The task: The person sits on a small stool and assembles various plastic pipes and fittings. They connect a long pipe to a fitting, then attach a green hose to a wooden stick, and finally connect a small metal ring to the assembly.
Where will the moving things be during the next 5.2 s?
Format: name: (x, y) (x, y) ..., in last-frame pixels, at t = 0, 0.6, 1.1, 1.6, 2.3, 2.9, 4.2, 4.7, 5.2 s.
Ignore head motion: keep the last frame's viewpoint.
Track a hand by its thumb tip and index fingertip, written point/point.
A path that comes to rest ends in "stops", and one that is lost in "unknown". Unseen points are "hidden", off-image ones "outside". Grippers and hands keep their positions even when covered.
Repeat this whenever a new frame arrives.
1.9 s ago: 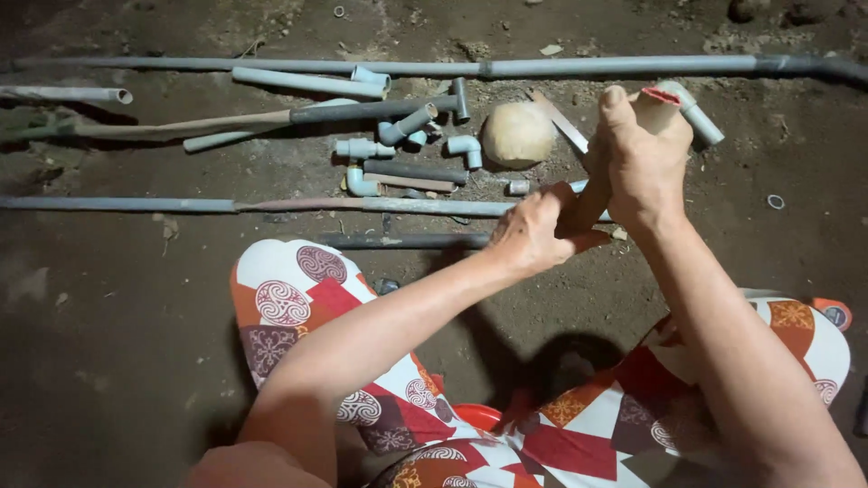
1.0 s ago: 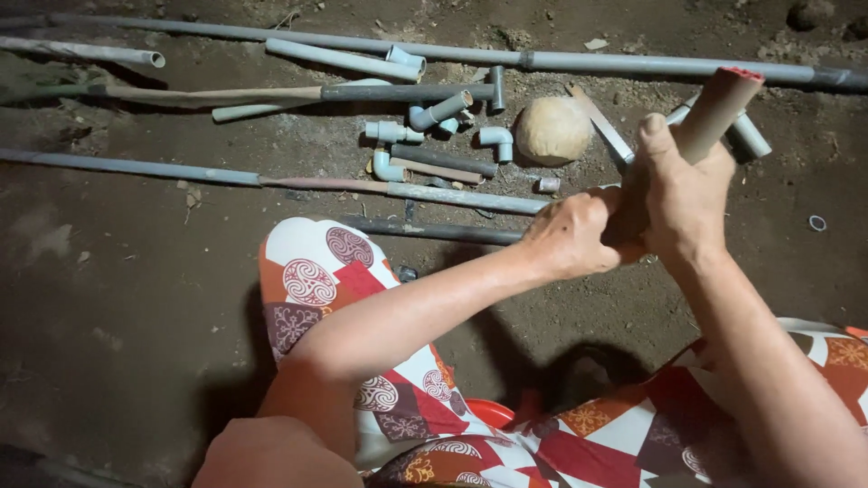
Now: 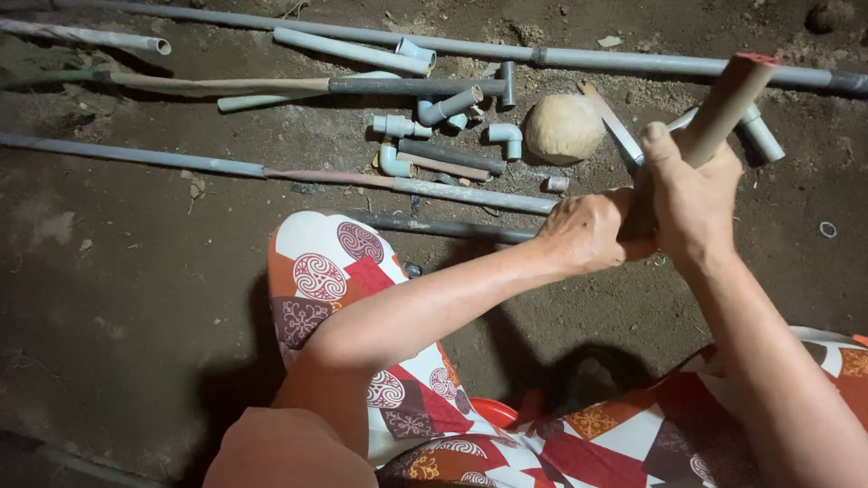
short tan hose piece with red lining: (689, 149) (682, 153) (684, 155) (716, 170) (515, 99) (530, 132) (738, 252) outside outside
long joined green, tan and gray hose: (224, 87) (224, 87) (224, 87) (224, 87) (163, 75) (144, 88) (716, 225) outside outside
left hand: (607, 238)/(595, 245) (649, 241)/(637, 229) (629, 245)/(614, 250) (567, 325)/(568, 281) (521, 232)/(519, 231) (539, 238)/(527, 205) (621, 197)/(614, 173) (589, 216)/(592, 190) (525, 236)/(515, 224)
right hand: (657, 130)/(671, 153) (643, 134)/(653, 158) (640, 138)/(655, 156) (681, 171)/(688, 166) (519, 111)/(508, 84) (525, 152)/(519, 135) (747, 208)/(735, 201) outside outside

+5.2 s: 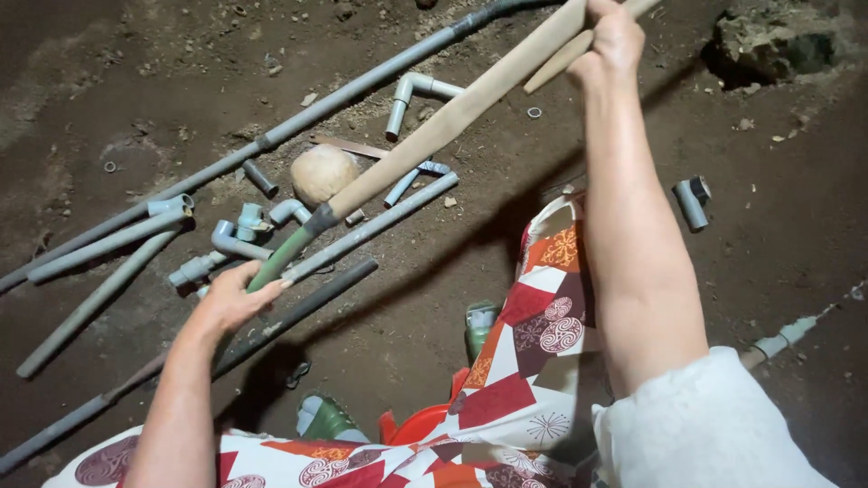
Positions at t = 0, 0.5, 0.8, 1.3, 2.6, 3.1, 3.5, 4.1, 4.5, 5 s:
short tan hose piece with red lining: (586, 45) (563, 68) (629, 53) (594, 80) (581, 87) (403, 202) (395, 221) (320, 235) (75, 284) (67, 278)
long joined green, tan and gray hose: (454, 115) (519, 78) (587, 59) (583, 100) (557, 112) (538, 93) (472, 125) (423, 157) (387, 172) (366, 190)
left hand: (282, 289)/(275, 286) (370, 243)/(355, 231) (353, 280)/(349, 296) (354, 260)/(346, 274) (392, 299)/(374, 290) (334, 268)/(309, 271) (342, 262)/(315, 227) (260, 261)/(248, 243) outside outside
right hand: outside (577, 19)/(574, 17) (637, 16)/(632, 19) (579, 26)/(583, 25) (554, 58)/(564, 47) (398, 233)/(396, 210) (397, 237)/(390, 228) (389, 231)/(378, 218) (369, 212)/(360, 197) (379, 203)/(359, 195)

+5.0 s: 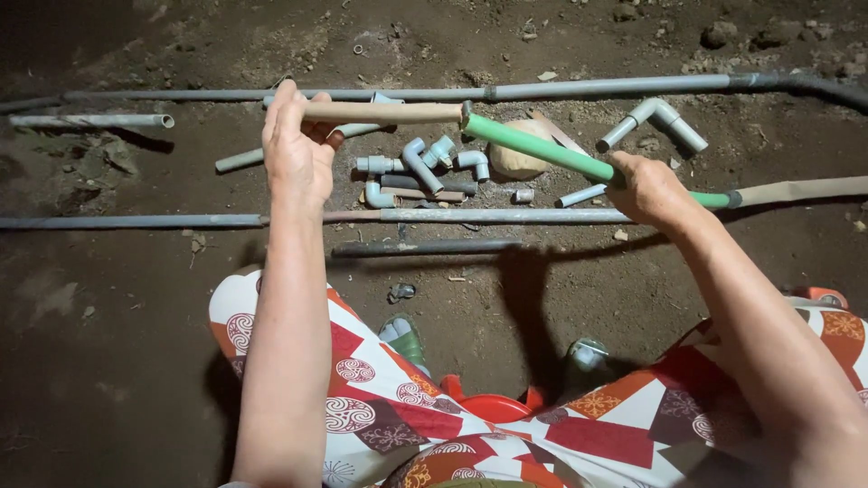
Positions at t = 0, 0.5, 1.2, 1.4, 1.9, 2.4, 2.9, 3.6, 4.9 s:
short tan hose piece with red lining: (369, 113) (376, 117) (394, 130) (396, 129) (399, 133) (403, 136) (398, 130) (395, 133) (401, 146)
left hand: (295, 100)/(288, 80) (311, 95)/(317, 90) (417, 125)/(410, 119) (424, 130)/(411, 121) (439, 141)/(430, 130) (445, 142)/(440, 139) (443, 139)/(436, 130) (449, 142)/(441, 127) (463, 164)/(449, 141)
right hand: (620, 195)/(605, 178) (619, 188)/(609, 179) (527, 205)/(529, 187) (529, 196)/(533, 176) (527, 199)/(529, 172) (528, 200)/(529, 174) (530, 196)/(530, 171) (535, 186)/(532, 160) (544, 189)/(537, 181)

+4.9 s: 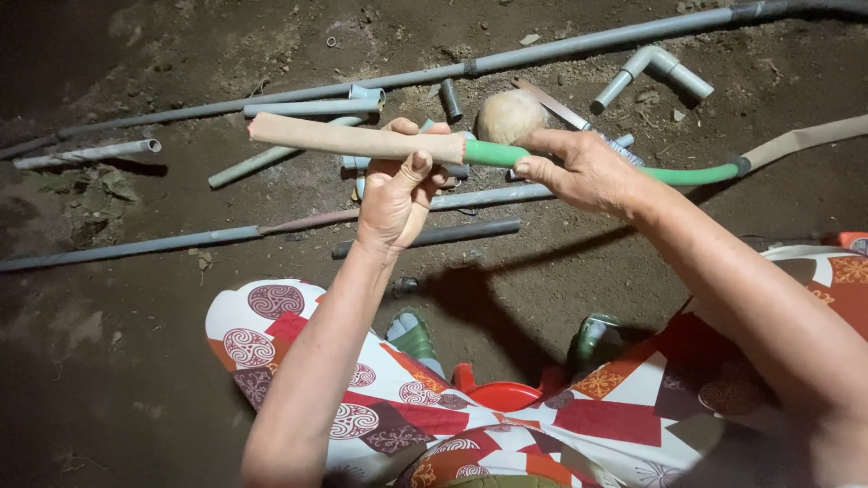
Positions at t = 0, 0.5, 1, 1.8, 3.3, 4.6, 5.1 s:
short tan hose piece with red lining: (357, 140) (367, 153) (364, 163) (396, 152) (485, 182) (442, 185) (442, 185)
long joined green, tan and gray hose: (821, 133) (838, 135) (836, 137) outside outside (865, 84) (865, 84)
left hand: (424, 149)/(408, 127) (416, 149)/(407, 134) (412, 151)/(400, 140) (467, 159)/(446, 146) (511, 171)/(494, 163) (361, 150)/(342, 131) (373, 167)/(358, 136)
right hand: (518, 163)/(512, 155) (511, 164)/(512, 163) (501, 165)/(517, 172) (490, 190)/(494, 166) (763, 132)/(782, 149) (494, 218)/(491, 210) (415, 298)/(413, 293)

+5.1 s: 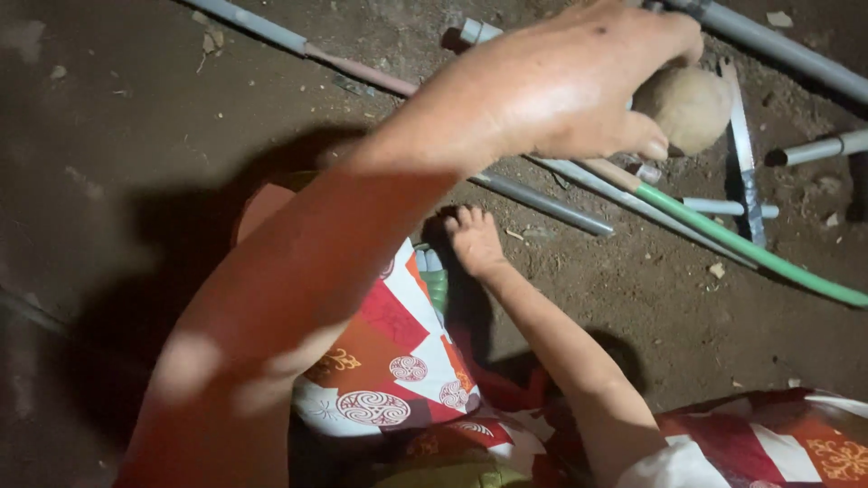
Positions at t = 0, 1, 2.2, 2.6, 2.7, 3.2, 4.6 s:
small black rubber strip: (448, 224) hidden outside outside outside hidden outside
left hand: (639, 146)/(660, 82) (772, 292)/(769, 238) (747, 256)/(745, 238) (723, 182)/(733, 169) (725, 182)/(740, 169) (719, 164)/(710, 146) (727, 231)/(745, 223)
right hand: (455, 233)/(454, 224) (814, 295)/(816, 284) (799, 288)/(802, 270) (790, 274)/(786, 259) (797, 280)/(789, 273) (803, 293)/(794, 281) (818, 279)/(802, 280)

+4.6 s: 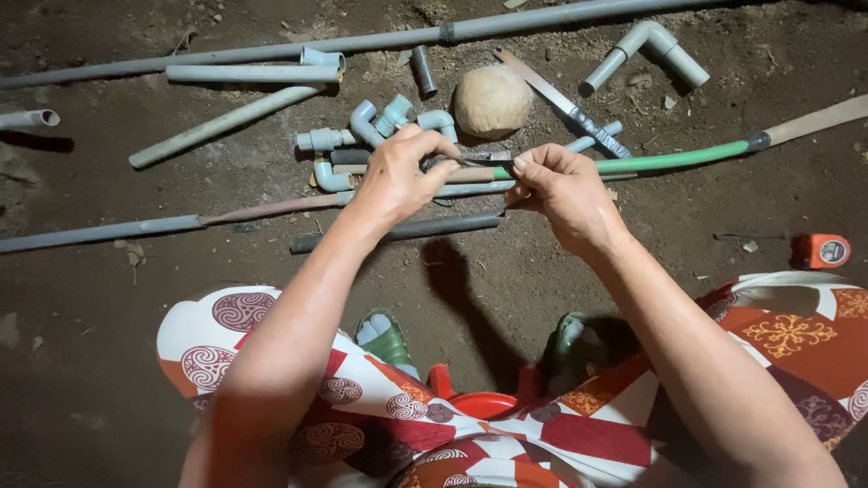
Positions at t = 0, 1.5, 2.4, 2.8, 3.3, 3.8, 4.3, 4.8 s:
small black rubber strip: (499, 167) (493, 175) (493, 170) (488, 174) (485, 177) (486, 176) (494, 160) (486, 171)
left hand: (451, 165)/(455, 154) (463, 164)/(459, 158) (478, 166)/(483, 151) (474, 168)/(477, 159) (473, 167)/(469, 165) (473, 166)/(473, 168) (500, 172)/(493, 158) (478, 174)/(477, 166)
right hand: (518, 158)/(519, 165) (497, 187)/(493, 180) (504, 183)/(494, 169) (493, 180)/(487, 172) (489, 183)/(488, 186) (491, 181)/(489, 186) (500, 167)/(496, 165) (493, 178)/(496, 155)

